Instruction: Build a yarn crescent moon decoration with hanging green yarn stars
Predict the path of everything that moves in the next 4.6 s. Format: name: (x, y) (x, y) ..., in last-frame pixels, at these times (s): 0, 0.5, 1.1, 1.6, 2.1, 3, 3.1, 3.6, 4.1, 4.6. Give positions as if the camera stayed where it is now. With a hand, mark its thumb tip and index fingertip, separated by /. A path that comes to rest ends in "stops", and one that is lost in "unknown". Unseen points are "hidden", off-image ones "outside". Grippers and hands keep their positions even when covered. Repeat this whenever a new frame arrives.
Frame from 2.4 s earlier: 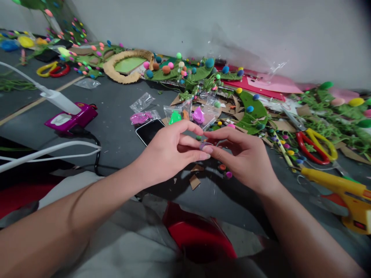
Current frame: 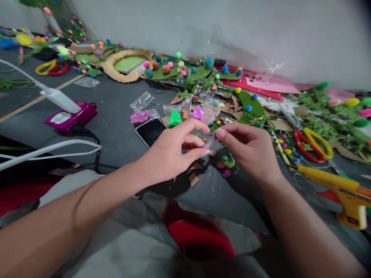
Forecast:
small piece of pale purple clay: (210, 142) (209, 143) (209, 144) (212, 138) (215, 136) (210, 137) (208, 138) (211, 139) stops
left hand: (210, 152)/(209, 136) (212, 150)/(209, 130) (214, 154)/(210, 134) (213, 146)/(210, 123) (218, 142)/(213, 125) (214, 154)/(213, 123) (214, 152)/(213, 123) (214, 153)/(212, 127) (215, 147)/(213, 130) (215, 147)/(213, 130)
right hand: (215, 134)/(215, 135) (210, 138)/(211, 139) (214, 134)/(214, 138) (213, 134)/(213, 135) (219, 129)/(217, 132) (212, 138)/(211, 128) (209, 141)/(208, 133) (213, 140)/(211, 131) (218, 131)/(216, 133) (213, 134)/(215, 139)

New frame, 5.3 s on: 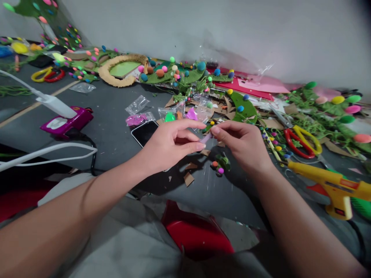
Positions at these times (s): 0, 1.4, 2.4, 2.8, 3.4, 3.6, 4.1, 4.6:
small piece of pale purple clay: (206, 139) (200, 141) (200, 138) (198, 140) (198, 135) (200, 141) (198, 133) (195, 137)
left hand: (207, 146)/(207, 129) (206, 141)/(201, 131) (203, 140)/(198, 131) (206, 147)/(202, 128) (198, 136)/(199, 124) (207, 147)/(205, 129) (198, 139)/(199, 125) (192, 135)/(194, 125)
right hand: (211, 130)/(211, 131) (203, 147)/(197, 143) (208, 144)/(204, 140) (201, 147)/(193, 136) (208, 142)/(204, 130) (202, 146)/(195, 139) (209, 141)/(205, 131) (207, 140)/(203, 138)

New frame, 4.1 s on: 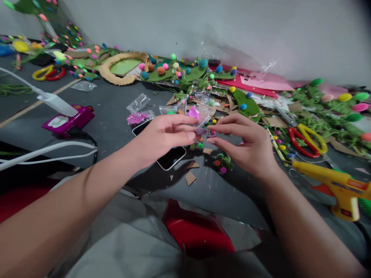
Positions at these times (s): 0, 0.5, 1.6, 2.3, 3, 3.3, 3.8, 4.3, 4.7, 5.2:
small piece of pale purple clay: (199, 131) (197, 136) (197, 131) (200, 138) (202, 135) (200, 138) (202, 135) (197, 141) (198, 130) (201, 142)
left hand: (200, 138)/(201, 123) (194, 133)/(196, 123) (191, 125)/(196, 122) (201, 139)/(202, 125) (200, 139)/(205, 128) (201, 140)/(203, 126) (199, 143)/(204, 128) (199, 137)/(197, 127) (193, 132)/(199, 125) (203, 142)/(203, 128)
right hand: (211, 140)/(207, 129) (209, 139)/(205, 136) (209, 134)/(206, 130) (204, 140)/(200, 137) (205, 137)/(203, 130) (203, 138)/(202, 138) (202, 142)/(200, 127) (200, 144)/(201, 144) (208, 136)/(207, 129) (201, 145)/(200, 141)

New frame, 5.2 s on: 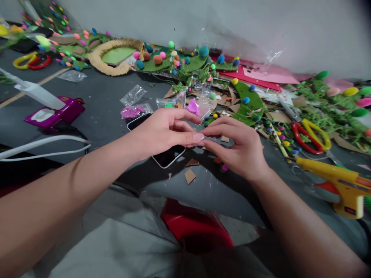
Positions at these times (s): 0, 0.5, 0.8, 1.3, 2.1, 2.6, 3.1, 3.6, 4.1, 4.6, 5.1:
small piece of pale purple clay: (202, 138) (200, 128) (203, 135) (201, 128) stops
left hand: (204, 138)/(204, 123) (196, 131)/(202, 121) (205, 140)/(206, 122) (197, 130)/(198, 124) (197, 128)/(200, 123) (201, 136)/(202, 136) (198, 131)/(198, 134) (200, 131)/(197, 136) (200, 134)/(199, 136) (198, 133)/(201, 135) (201, 133)/(196, 140)
right hand: (202, 142)/(201, 137) (209, 133)/(211, 124) (202, 140)/(201, 134) (213, 129)/(213, 129) (215, 126)/(219, 138) (211, 132)/(202, 126) (210, 133)/(207, 125) (209, 133)/(210, 130) (209, 134)/(207, 127) (212, 132)/(205, 124) (214, 130)/(205, 128)

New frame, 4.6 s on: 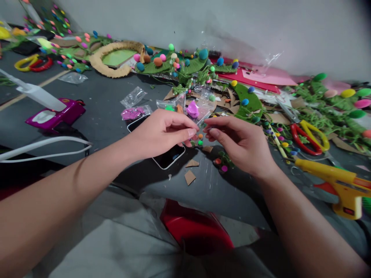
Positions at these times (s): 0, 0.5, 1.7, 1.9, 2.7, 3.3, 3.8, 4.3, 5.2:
left hand: (198, 134)/(201, 136) (201, 135)/(196, 141) (196, 129)/(191, 136) (189, 123)/(194, 125) (188, 110)/(186, 113) (219, 88)/(220, 91) (207, 100)/(210, 103) (205, 100)/(211, 98) (214, 135)/(215, 126)
right hand: (211, 133)/(204, 125) (213, 131)/(205, 130) (215, 130)/(213, 137) (221, 124)/(219, 119) (232, 112)/(234, 130) (239, 110)/(241, 126) (244, 107)/(242, 126) (240, 110)/(242, 126) (211, 139)/(208, 132)

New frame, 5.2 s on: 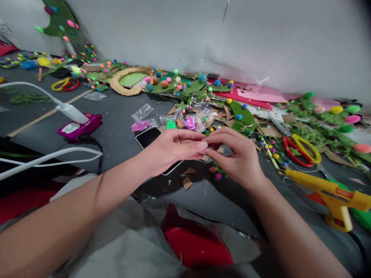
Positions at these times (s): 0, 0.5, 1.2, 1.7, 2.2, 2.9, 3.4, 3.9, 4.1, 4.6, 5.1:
yellow hot glue gun: (329, 189) (329, 189) (329, 189) (329, 189) (318, 183) (330, 167) (274, 165) (267, 166) stops
left hand: (206, 146)/(208, 139) (206, 144)/(204, 147) (211, 140)/(211, 158) (216, 159)/(212, 157) (216, 166)/(214, 161) (219, 159)/(213, 163) (214, 158)/(216, 157) (220, 167)/(216, 169) (223, 168)/(219, 171) (227, 169)/(218, 174) (227, 169)/(217, 173)
right hand: (204, 149)/(202, 143) (226, 128)/(220, 133) (264, 218)/(270, 227) (321, 232)/(361, 253) (314, 199)/(330, 207) (304, 182)/(314, 185) (260, 178)/(273, 184) (259, 178)/(277, 187) (258, 179)/(277, 189) (260, 180)/(280, 192) (262, 180)/(282, 192)

